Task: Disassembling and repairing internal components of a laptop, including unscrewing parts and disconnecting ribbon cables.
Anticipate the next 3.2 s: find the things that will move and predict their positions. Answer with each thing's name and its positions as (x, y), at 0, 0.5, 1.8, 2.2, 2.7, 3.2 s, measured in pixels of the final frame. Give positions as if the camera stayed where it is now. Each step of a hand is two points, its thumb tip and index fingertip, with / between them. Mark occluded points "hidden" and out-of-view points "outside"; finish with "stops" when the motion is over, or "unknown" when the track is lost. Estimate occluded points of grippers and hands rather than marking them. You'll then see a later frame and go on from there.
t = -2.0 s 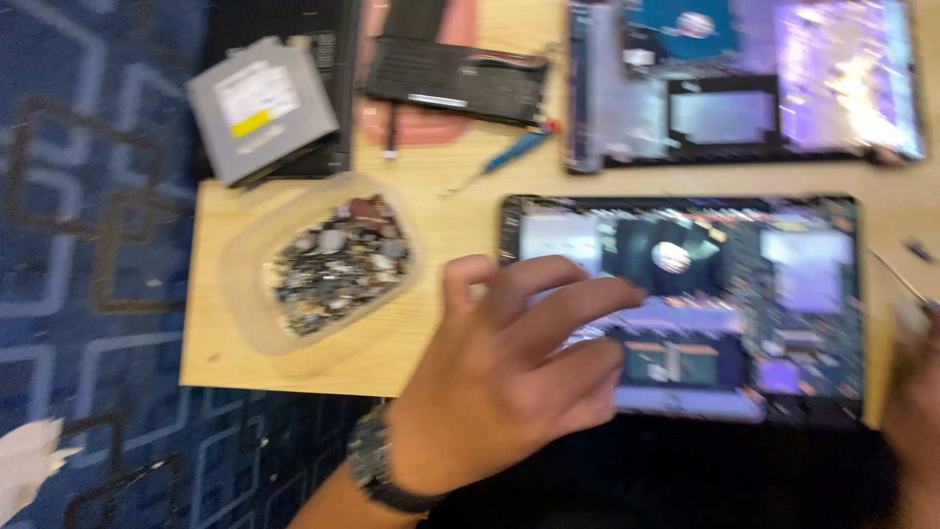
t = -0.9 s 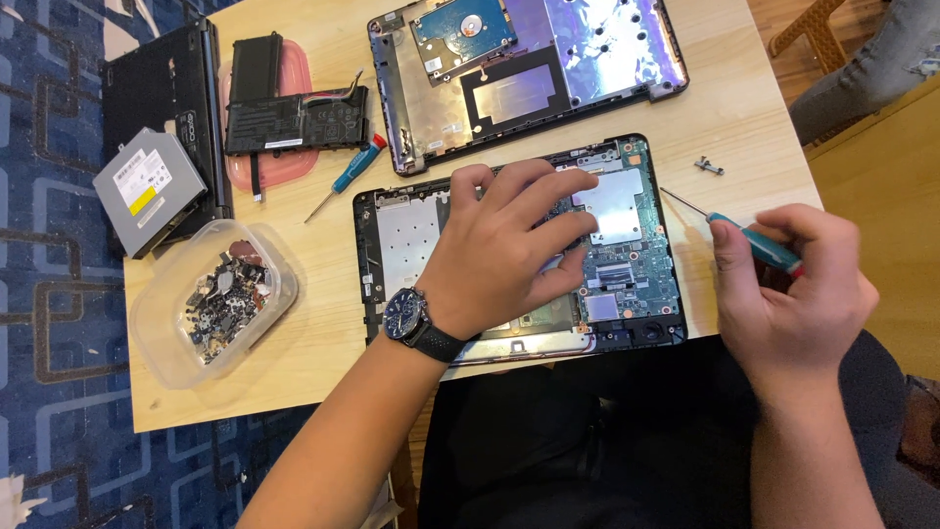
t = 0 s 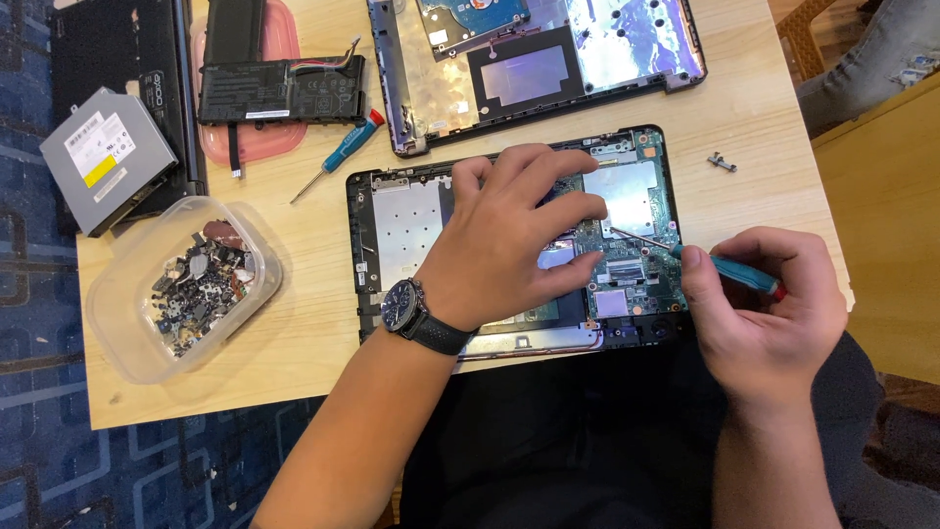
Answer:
right hand: (693, 248)/(731, 251) (688, 245)/(723, 250) (702, 242)/(741, 243) (693, 243)/(725, 244) (691, 246)/(720, 247) (714, 247)/(749, 250)

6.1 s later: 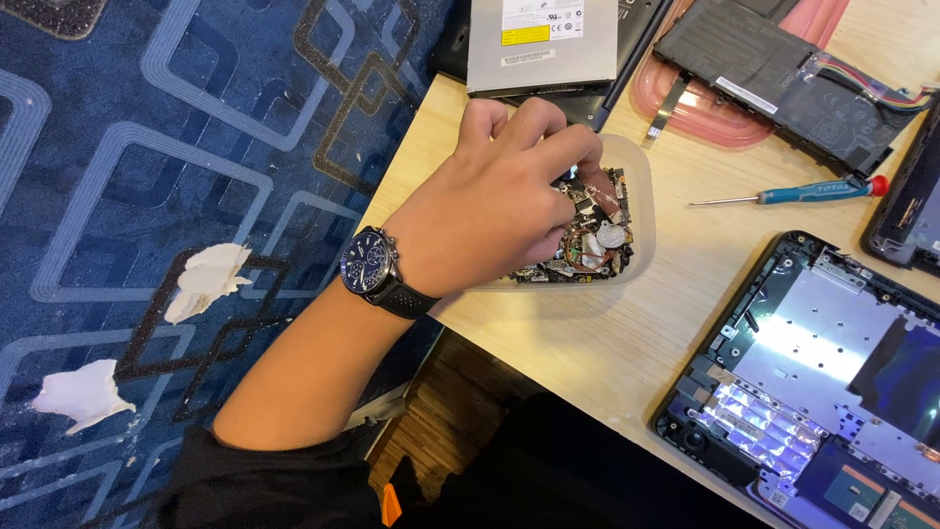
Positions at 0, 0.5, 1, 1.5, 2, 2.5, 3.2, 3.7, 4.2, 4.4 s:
left hand: (554, 209)/(545, 218) (577, 215)/(549, 228) outside outside outside outside outside outside outside outside

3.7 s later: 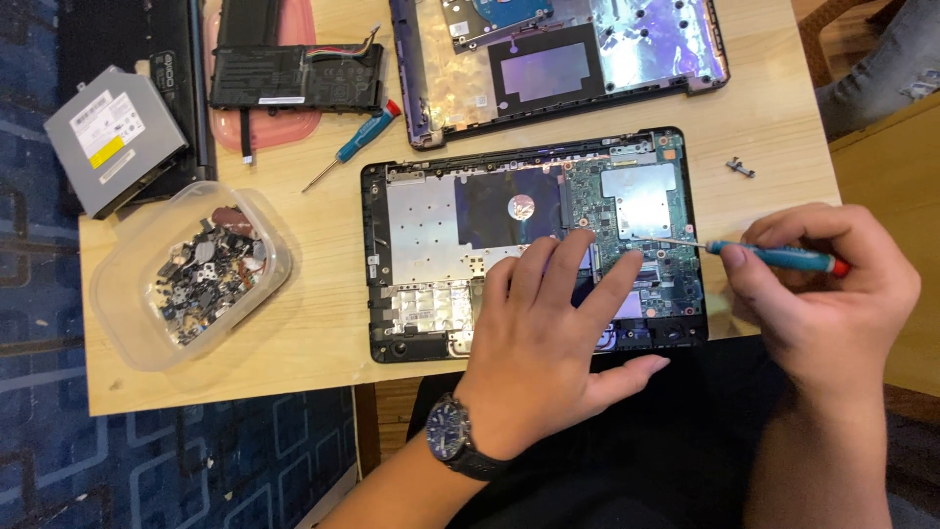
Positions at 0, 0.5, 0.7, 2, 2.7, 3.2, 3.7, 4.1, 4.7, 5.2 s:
teal precision screwdriver with red cap: (752, 253) (737, 247) (737, 246) (754, 240) (750, 214) (727, 237) (736, 237) (733, 237) (727, 238) (738, 236)
left hand: (660, 359)/(631, 260) (659, 351)/(609, 245) (662, 356)/(603, 223) (663, 362)/(622, 225) (665, 357)/(615, 226) (667, 356)/(605, 232) (669, 358)/(613, 224) (670, 358)/(617, 223) (669, 358)/(610, 237) (671, 356)/(613, 231)
right hand: (726, 242)/(768, 245) (715, 235)/(748, 237) (717, 237)/(750, 237) (726, 231)/(763, 231) (720, 204)/(763, 205) (703, 227)/(738, 231) (712, 228)/(749, 230) (708, 229)/(744, 231) (703, 230)/(740, 232) (716, 226)/(752, 230)

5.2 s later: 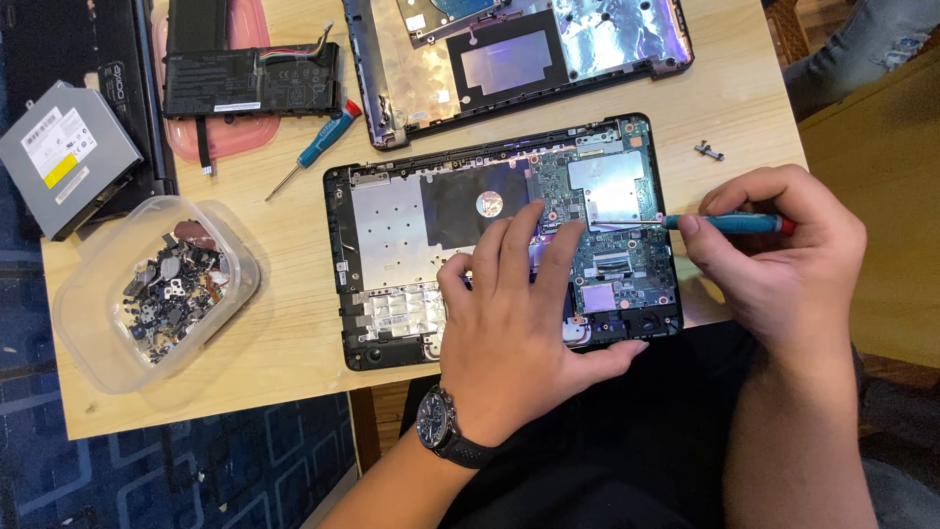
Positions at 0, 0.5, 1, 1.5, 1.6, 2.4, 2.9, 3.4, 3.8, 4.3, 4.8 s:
teal precision screwdriver with red cap: (705, 222) (704, 222) (730, 214) (731, 219) (718, 219) (666, 193) (619, 213) (615, 208) (606, 220) (773, 193) (785, 186)
left hand: (641, 348)/(575, 225) (639, 349)/(587, 226) (642, 349)/(591, 224) (643, 351)/(585, 214) (644, 348)/(583, 218) (637, 343)/(590, 231) (638, 343)/(591, 227) (641, 349)/(594, 235) (633, 355)/(596, 245) (575, 228)/(577, 217) (571, 207)/(583, 231)
right hand: (683, 212)/(718, 215) (681, 211)/(713, 214) (704, 199)/(742, 202) (689, 205)/(742, 207) (668, 214)/(727, 215) (619, 203)/(650, 188) (613, 219)/(620, 200) (613, 227)/(656, 216) (607, 239)/(604, 233) (733, 181)/(774, 168) (760, 175)/(795, 159)

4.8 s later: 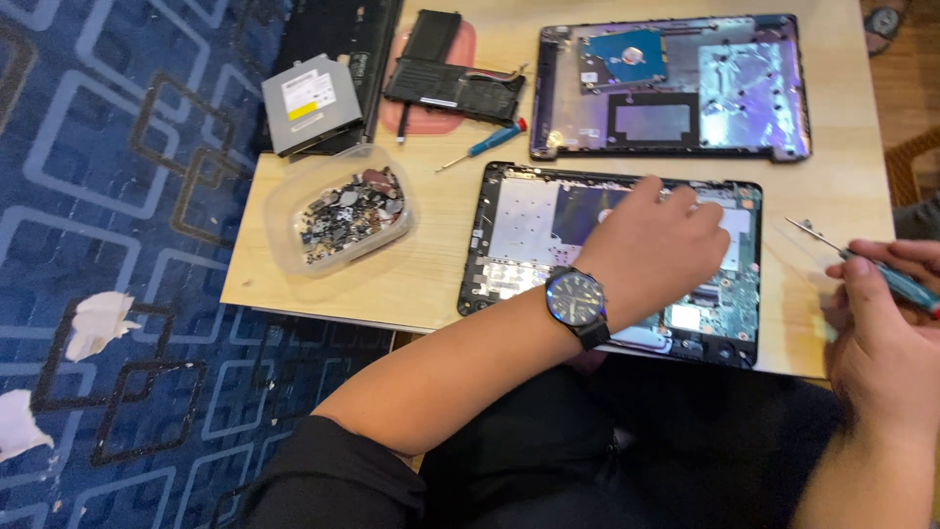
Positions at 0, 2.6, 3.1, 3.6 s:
teal precision screwdriver with red cap: (878, 270) hidden hidden (844, 245)
left hand: (684, 235)/(689, 255) (334, 217)/(342, 224) (340, 217)/(336, 228) (512, 216)/(509, 218)

